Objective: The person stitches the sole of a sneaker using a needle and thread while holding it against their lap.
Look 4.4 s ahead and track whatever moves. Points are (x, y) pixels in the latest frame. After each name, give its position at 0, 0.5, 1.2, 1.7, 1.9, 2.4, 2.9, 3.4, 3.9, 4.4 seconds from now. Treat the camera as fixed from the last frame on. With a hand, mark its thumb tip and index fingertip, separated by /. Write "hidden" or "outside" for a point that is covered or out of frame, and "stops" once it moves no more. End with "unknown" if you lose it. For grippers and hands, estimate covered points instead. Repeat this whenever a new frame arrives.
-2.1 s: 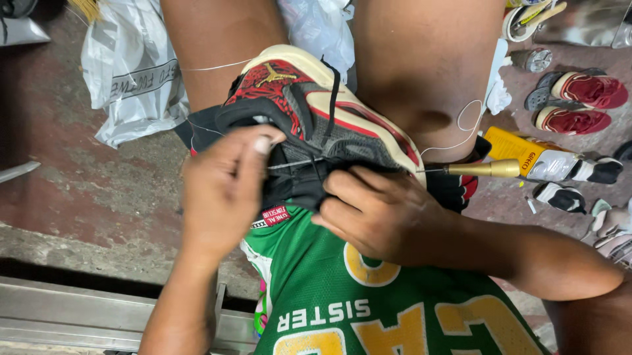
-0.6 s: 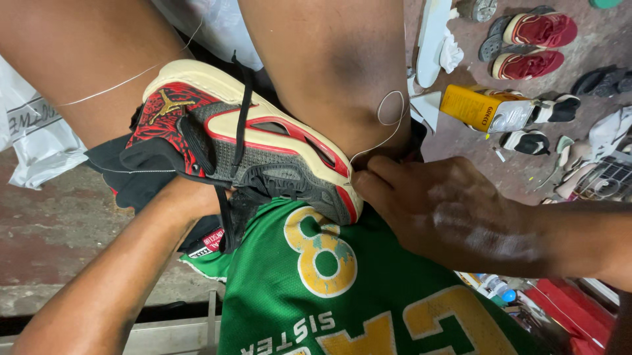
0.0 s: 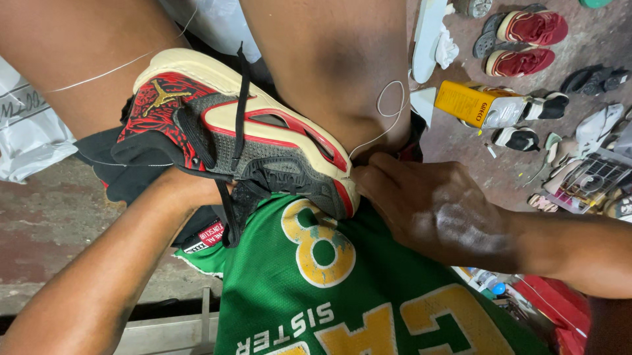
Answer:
red, grey and cream sneaker: (239, 140) (239, 140) (241, 135) (237, 139) (237, 141) (262, 137) (276, 134) (260, 126) (263, 134) (263, 136)
brass-handled stitching awl: hidden hidden hidden (420, 140) hidden hidden hidden (485, 158) hidden hidden
white thread: (389, 108) (386, 107) (391, 104) (384, 109) (388, 111) (393, 115) (412, 116) (411, 134) (404, 134) (394, 137)
left hand: (260, 174)/(269, 129) (257, 169)/(267, 128) (247, 173)/(260, 140) (236, 170)/(246, 140) (234, 178)/(244, 145) (199, 189)/(194, 168) (375, 178)/(379, 164) (365, 196)/(381, 123) (394, 221)/(372, 109) (394, 214)/(383, 111)
right hand: (379, 197)/(360, 176) (384, 199)/(368, 178) (397, 178)/(384, 167) (397, 170)/(429, 129) (411, 165)/(430, 130) (401, 177)/(426, 152) (401, 215)/(401, 171) (418, 192)/(413, 183) (479, 89)/(484, 81) (405, 191)/(390, 157)

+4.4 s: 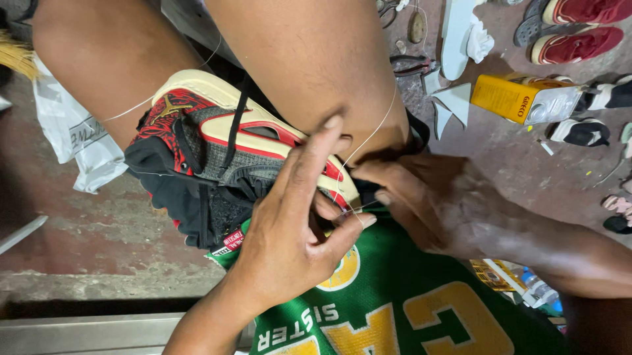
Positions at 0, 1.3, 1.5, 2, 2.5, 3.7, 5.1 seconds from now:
white thread: (363, 146) (366, 138) (376, 126) (395, 133) (390, 133) (377, 131) (356, 176)
left hand: (363, 221)/(334, 124) (120, 200)/(138, 203) (185, 196)/(154, 197) (68, 168)/(51, 176) (228, 195)/(222, 190) (236, 200)/(235, 172) (244, 193)/(237, 146)
right hand: (388, 197)/(368, 164) (333, 218)/(336, 172) (330, 216)/(331, 173) (333, 214)/(336, 174) (337, 217)/(337, 175) (329, 218)/(326, 176) (348, 211)/(343, 155)

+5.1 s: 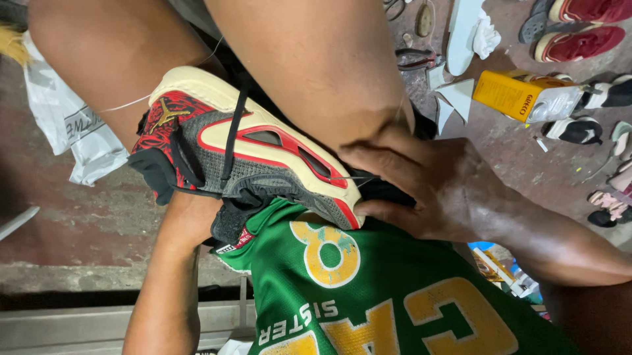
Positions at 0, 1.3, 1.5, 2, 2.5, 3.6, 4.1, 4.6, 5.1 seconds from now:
red, grey and cream sneaker: (245, 153) (247, 149) (245, 158) (240, 157) (253, 168) (187, 218) (189, 222) (232, 201) (213, 227)
brass-handled stitching awl: hidden (291, 168) (329, 151) (423, 165) (396, 187) (372, 234) (385, 279) (406, 260) (413, 274)
white thread: (370, 177) (369, 145) (366, 146) (361, 148) (403, 114) (417, 185) (421, 222) (456, 211) (391, 197)
left hand: (248, 191)/(240, 143) (243, 177)/(242, 150) (220, 210)/(231, 164) (234, 214)/(237, 162) (274, 213)/(271, 177) (215, 242)/(205, 207) (188, 238)/(181, 200) (224, 221)/(224, 182) (224, 242)/(220, 209)
right hand: (361, 213)/(357, 155) (248, 173)/(272, 173) (292, 164)/(309, 168) (395, 164)/(399, 153) (363, 220)/(362, 172) (339, 241)/(341, 236) (358, 282)/(362, 278) (376, 269)/(378, 263) (378, 272)/(382, 271)

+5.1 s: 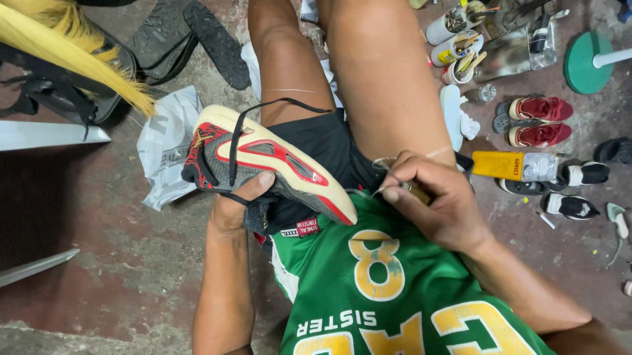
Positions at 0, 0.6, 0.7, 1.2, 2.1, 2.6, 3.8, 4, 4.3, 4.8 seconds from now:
red, grey and cream sneaker: (262, 166) (235, 186) (237, 180) (271, 159) (276, 100) (275, 96) (271, 101) (268, 97) (274, 98) (282, 88)
brass-handled stitching awl: (415, 189) (369, 177) (371, 167) (397, 143) (379, 137) (366, 133) hidden hidden hidden hidden
white thread: (395, 166) (356, 140) (353, 134) (361, 135) (380, 145) stops
left hand: (267, 179)/(269, 155) (244, 200)/(245, 179) (249, 196)/(252, 177) (290, 177)/(288, 160) (307, 123)/(305, 106) (308, 118)/(307, 108) (313, 121)/(307, 123) (317, 116)/(316, 117) (318, 121)/(320, 118) (324, 103)/(322, 97)
right hand: (387, 194)/(391, 191) (348, 178)/(350, 177) (350, 171)/(352, 169) (375, 145)/(378, 144) (375, 142)/(359, 125) (369, 143)/(349, 120) (365, 143)/(344, 128) (360, 145)/(338, 128) (356, 147)/(339, 134) (350, 136)/(343, 132)

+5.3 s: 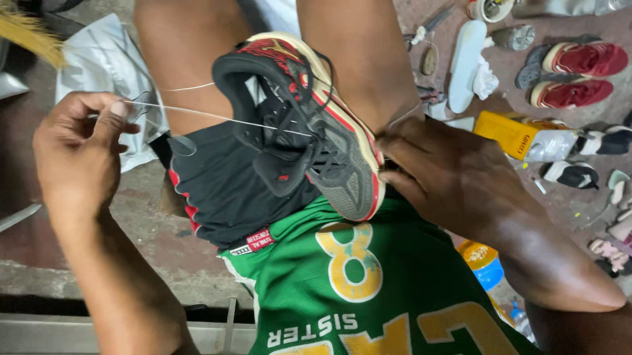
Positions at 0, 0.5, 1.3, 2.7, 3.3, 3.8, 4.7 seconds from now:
red, grey and cream sneaker: (306, 126) (294, 114) (302, 112) (290, 123) (278, 121) stops
white thread: (217, 116) (277, 127) (303, 125) (384, 118) (369, 99) (364, 94) (381, 116)
left hand: (124, 105)/(127, 105) (242, 134)/(228, 125) (247, 102)/(265, 112) (269, 163)/(279, 147) (272, 163)/(281, 126) (277, 154)/(289, 129) (276, 158)/(287, 137)
right hand: (383, 175)/(385, 156) (300, 156)/(299, 133) (336, 185)/(311, 157) (415, 190)/(407, 181) (394, 187)/(390, 174) (384, 188)/(383, 178) (387, 179)/(390, 168)

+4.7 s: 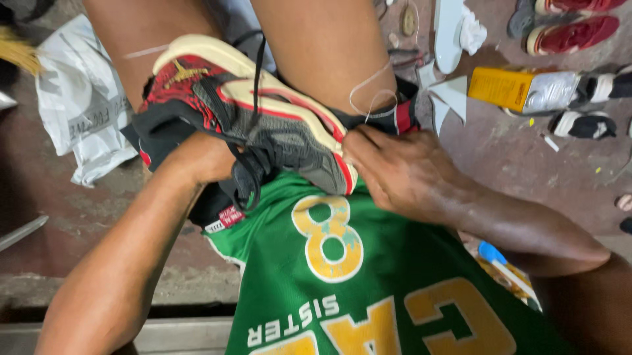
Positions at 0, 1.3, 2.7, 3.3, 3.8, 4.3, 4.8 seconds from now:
red, grey and cream sneaker: (252, 116) (240, 111) (250, 92) (245, 95) (245, 90) (246, 86) (246, 81)
white thread: (369, 101) (370, 108) (383, 111) (378, 113) (381, 104) stops
left hand: (255, 156)/(264, 133) (247, 157)/(254, 141) (352, 170)/(347, 120) (348, 172)/(345, 123) (350, 169)/(347, 119) (349, 169)/(346, 119) (352, 158)/(350, 118)
right hand: (355, 164)/(355, 153) (349, 160)/(386, 141) (395, 170)/(398, 163) (392, 165)/(390, 154) (369, 174)/(374, 145) (369, 158)/(390, 136) (376, 163)/(397, 143)

